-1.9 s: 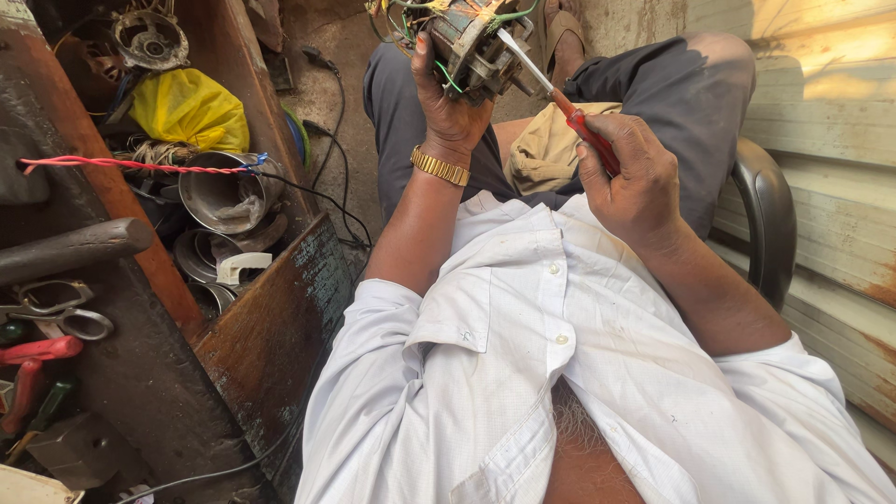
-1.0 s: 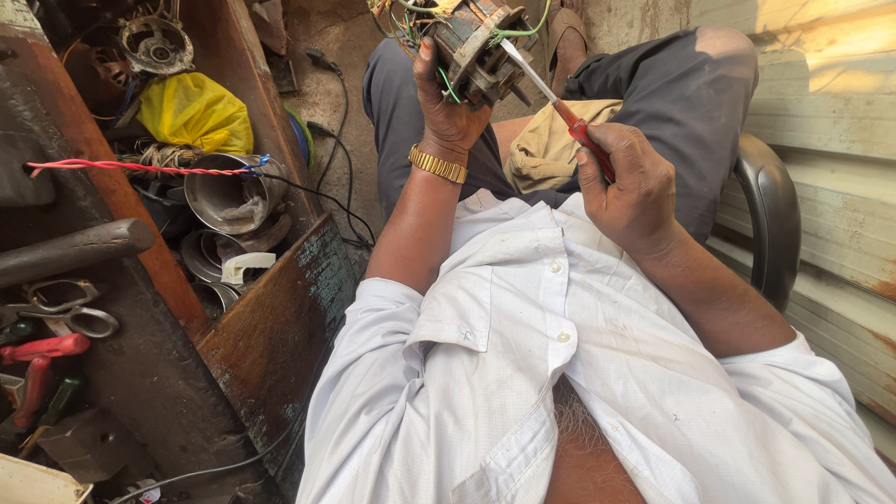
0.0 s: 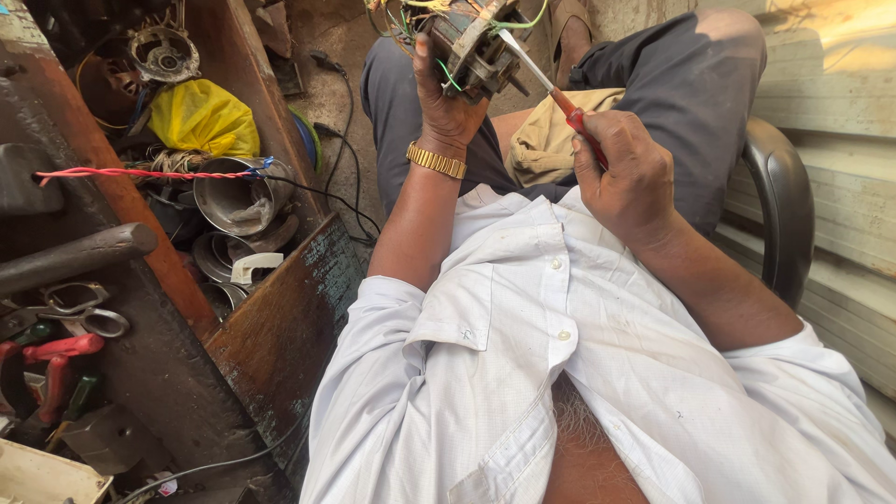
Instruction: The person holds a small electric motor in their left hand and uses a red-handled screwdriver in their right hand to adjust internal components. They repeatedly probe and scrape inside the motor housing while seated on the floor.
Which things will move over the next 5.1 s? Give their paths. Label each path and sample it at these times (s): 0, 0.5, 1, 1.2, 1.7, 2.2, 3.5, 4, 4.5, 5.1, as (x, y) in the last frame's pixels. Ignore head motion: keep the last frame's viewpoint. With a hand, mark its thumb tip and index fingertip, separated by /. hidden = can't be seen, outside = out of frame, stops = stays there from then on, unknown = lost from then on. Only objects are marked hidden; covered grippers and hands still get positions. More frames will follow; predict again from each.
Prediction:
small electric motor with wires: (470, 42) (473, 44) (470, 54) (476, 57) (482, 60) (465, 60) (454, 46) (453, 43) (457, 25) (465, 23)
red-handled screwdriver: (561, 101) (563, 101) (560, 106) (566, 108) (573, 110) (560, 113) (560, 124) (549, 131) (570, 103) (565, 109)
left hand: (417, 38)/(468, 3) (420, 37)/(468, 4) (416, 42)/(478, 6) (423, 37)/(479, 13) (428, 31)/(482, 29) (404, 57)/(461, 19) (405, 63)/(454, 6) (402, 59)/(464, 7) (419, 40)/outside (424, 34)/outside
right hand: (575, 137)/(584, 119) (576, 135)/(586, 115) (575, 137)/(586, 127) (582, 138)/(592, 132) (597, 146)/(604, 130) (579, 143)/(582, 116) (574, 154)/(591, 133) (578, 149)/(567, 148) (583, 134)/(598, 114) (582, 133)/(584, 116)

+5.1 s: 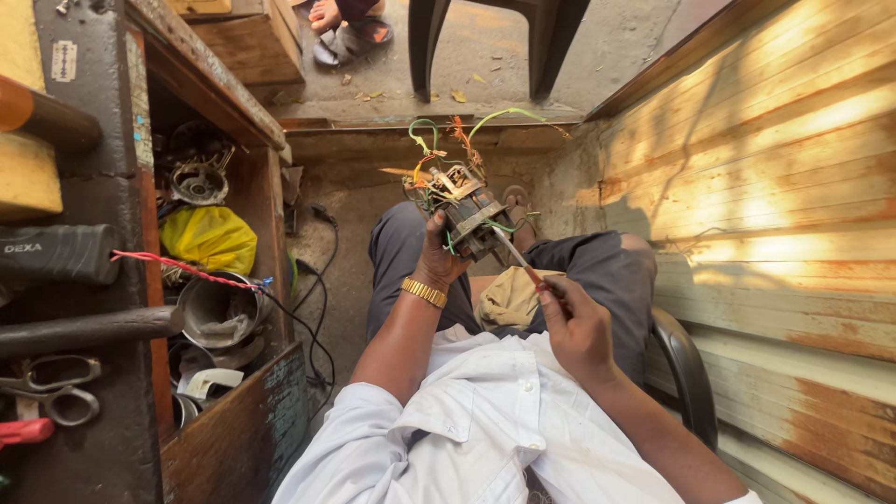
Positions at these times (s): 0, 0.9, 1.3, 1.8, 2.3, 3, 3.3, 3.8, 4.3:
right hand: (545, 294)/(547, 282) (545, 301)/(551, 290) (543, 303)/(550, 293) (557, 306)/(551, 299) (557, 296)/(565, 284) (557, 301)/(544, 300) (541, 307)/(551, 293) (545, 292)/(555, 284) (548, 301)/(545, 296)

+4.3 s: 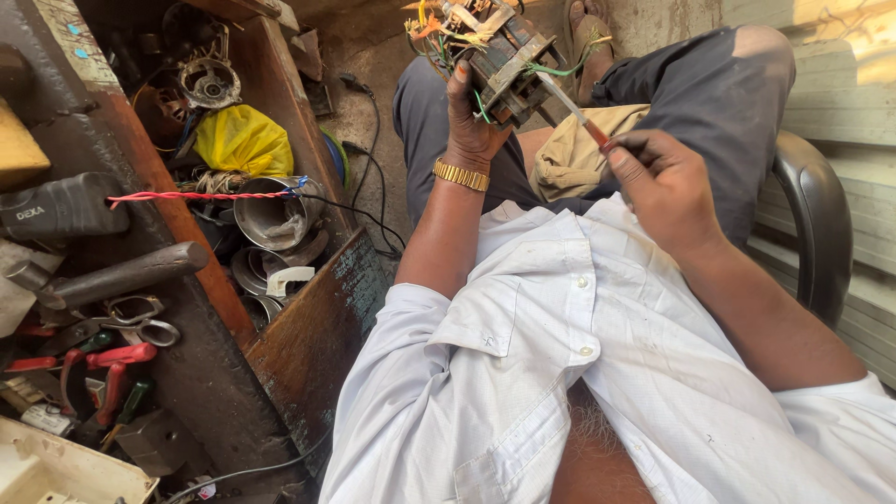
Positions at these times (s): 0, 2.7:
right hand: (613, 159)/(609, 152) outside

